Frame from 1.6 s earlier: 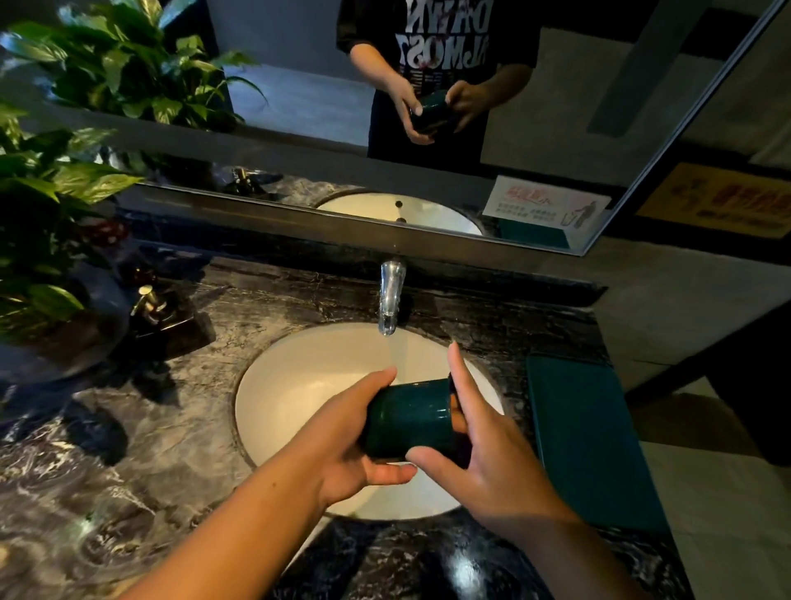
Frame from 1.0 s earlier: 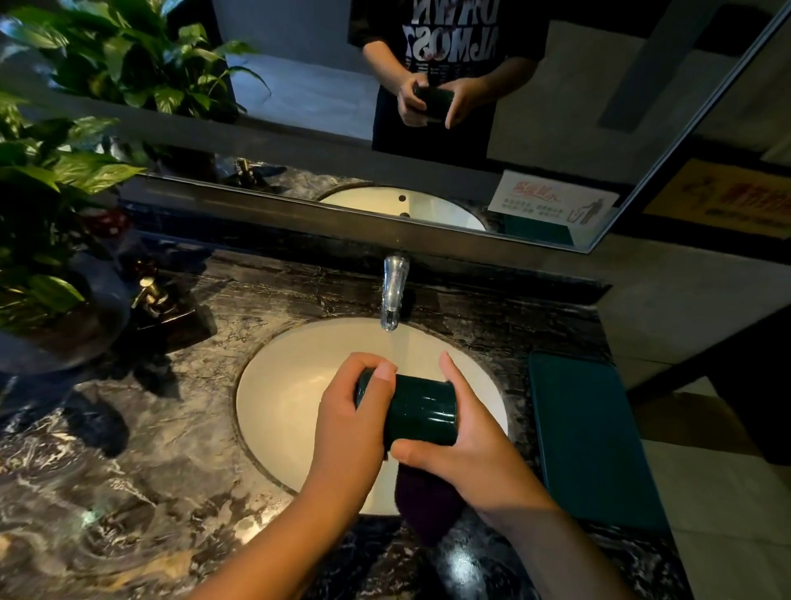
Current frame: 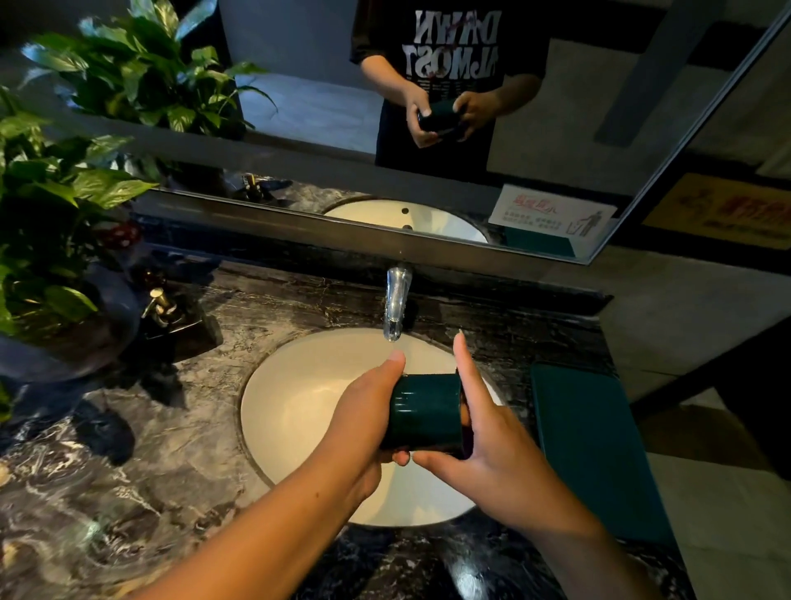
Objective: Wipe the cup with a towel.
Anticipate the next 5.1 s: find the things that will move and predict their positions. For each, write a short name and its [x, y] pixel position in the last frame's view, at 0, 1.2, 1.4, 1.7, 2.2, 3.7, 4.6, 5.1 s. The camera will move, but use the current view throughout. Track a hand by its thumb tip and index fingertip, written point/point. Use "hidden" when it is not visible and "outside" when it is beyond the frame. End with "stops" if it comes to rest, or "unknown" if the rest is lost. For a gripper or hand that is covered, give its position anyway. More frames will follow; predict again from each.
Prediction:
dark green metal cup: [424, 412] [420, 426] [418, 413] [417, 395] [428, 396] [411, 419] [423, 413] [393, 393]
purple towel: hidden [479, 387] [476, 372] [470, 415] [461, 487] [472, 376] [452, 522] [452, 455]
left hand: [402, 350]/[422, 383] [422, 378]/[430, 407] [416, 365]/[428, 393] [399, 350]/[411, 368] [411, 358]/[425, 358] [414, 375]/[428, 401] [403, 375]/[414, 366] [360, 365]/[382, 369]
right hand: [405, 451]/[468, 325] [428, 467]/[420, 382] [415, 453]/[432, 337] [404, 430]/[452, 311] [416, 434]/[431, 356] [425, 456]/[409, 374] [439, 447]/[412, 393] [477, 436]/[450, 409]

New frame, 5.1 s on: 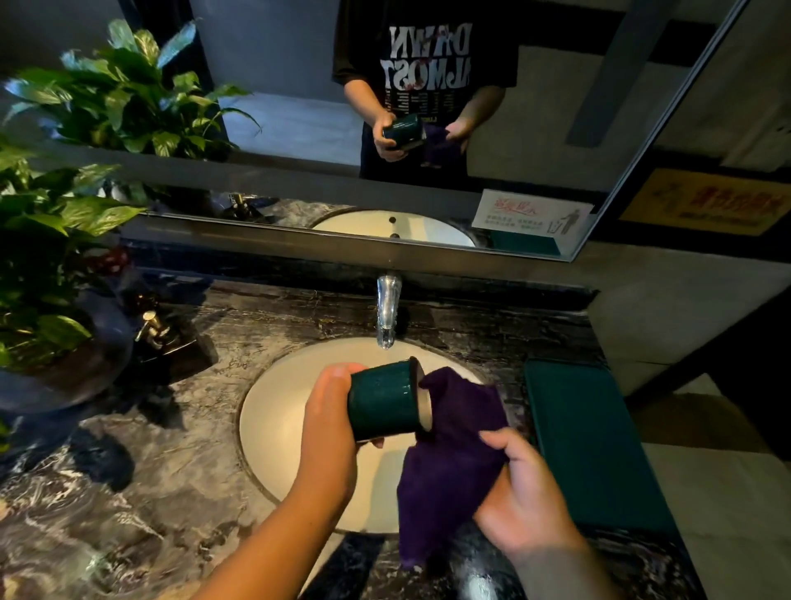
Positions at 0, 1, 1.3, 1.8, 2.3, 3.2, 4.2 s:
dark green metal cup: [387, 398] [390, 407] [361, 378] [375, 415] [378, 421] [359, 438] [388, 426]
purple towel: [449, 455] [391, 382] [403, 451] [406, 381] [427, 399] [414, 451] [440, 419]
left hand: [353, 373]/[375, 376] [387, 378]/[411, 393] [335, 373]/[372, 380] [365, 378]/[396, 390] [364, 392]/[395, 397] [352, 395]/[388, 403] [385, 394]/[403, 397]
right hand: [471, 434]/[443, 411] [400, 394]/[383, 361] [393, 434]/[386, 400] [395, 387]/[393, 358] [415, 387]/[417, 358] [404, 433]/[407, 401] [431, 404]/[431, 381]

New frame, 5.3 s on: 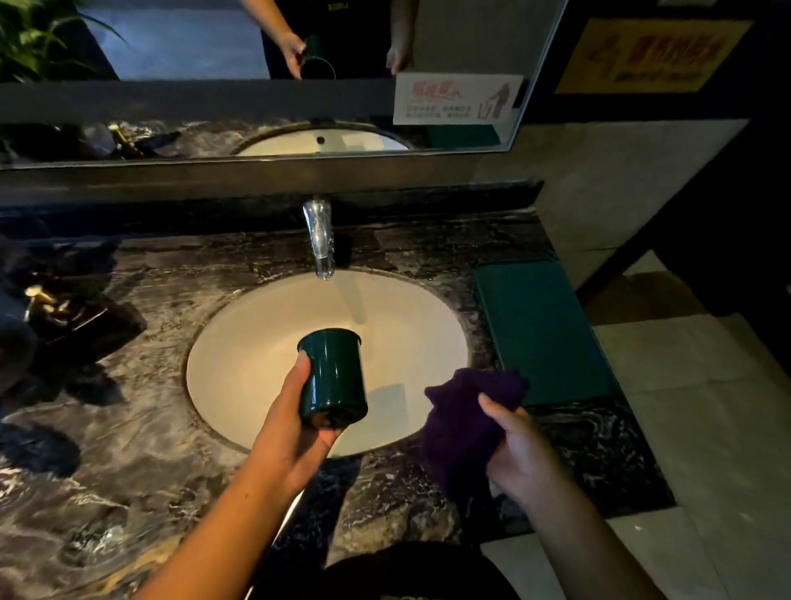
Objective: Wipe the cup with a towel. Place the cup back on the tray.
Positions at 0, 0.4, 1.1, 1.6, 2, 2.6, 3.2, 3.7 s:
dark green metal cup: [331, 376] [352, 381] [355, 398] [359, 399] [365, 404] [399, 391] [520, 330] [560, 303]
purple towel: [466, 423] [445, 424] [456, 437] [430, 469] [441, 470] [442, 484] stops
left hand: [310, 358]/[336, 355] [332, 363]/[356, 359] [335, 379]/[361, 379] [342, 382]/[366, 379] [348, 387]/[377, 386] [404, 373]/[406, 372] [530, 331]/[514, 298] [557, 326]/[546, 284]
right hand: [468, 395]/[464, 383] [439, 497]/[434, 433] [435, 474]/[435, 458] [436, 450]/[440, 411] [416, 501]/[430, 428] [440, 403]/[435, 383] [535, 331]/[525, 303] [566, 323]/[570, 283]

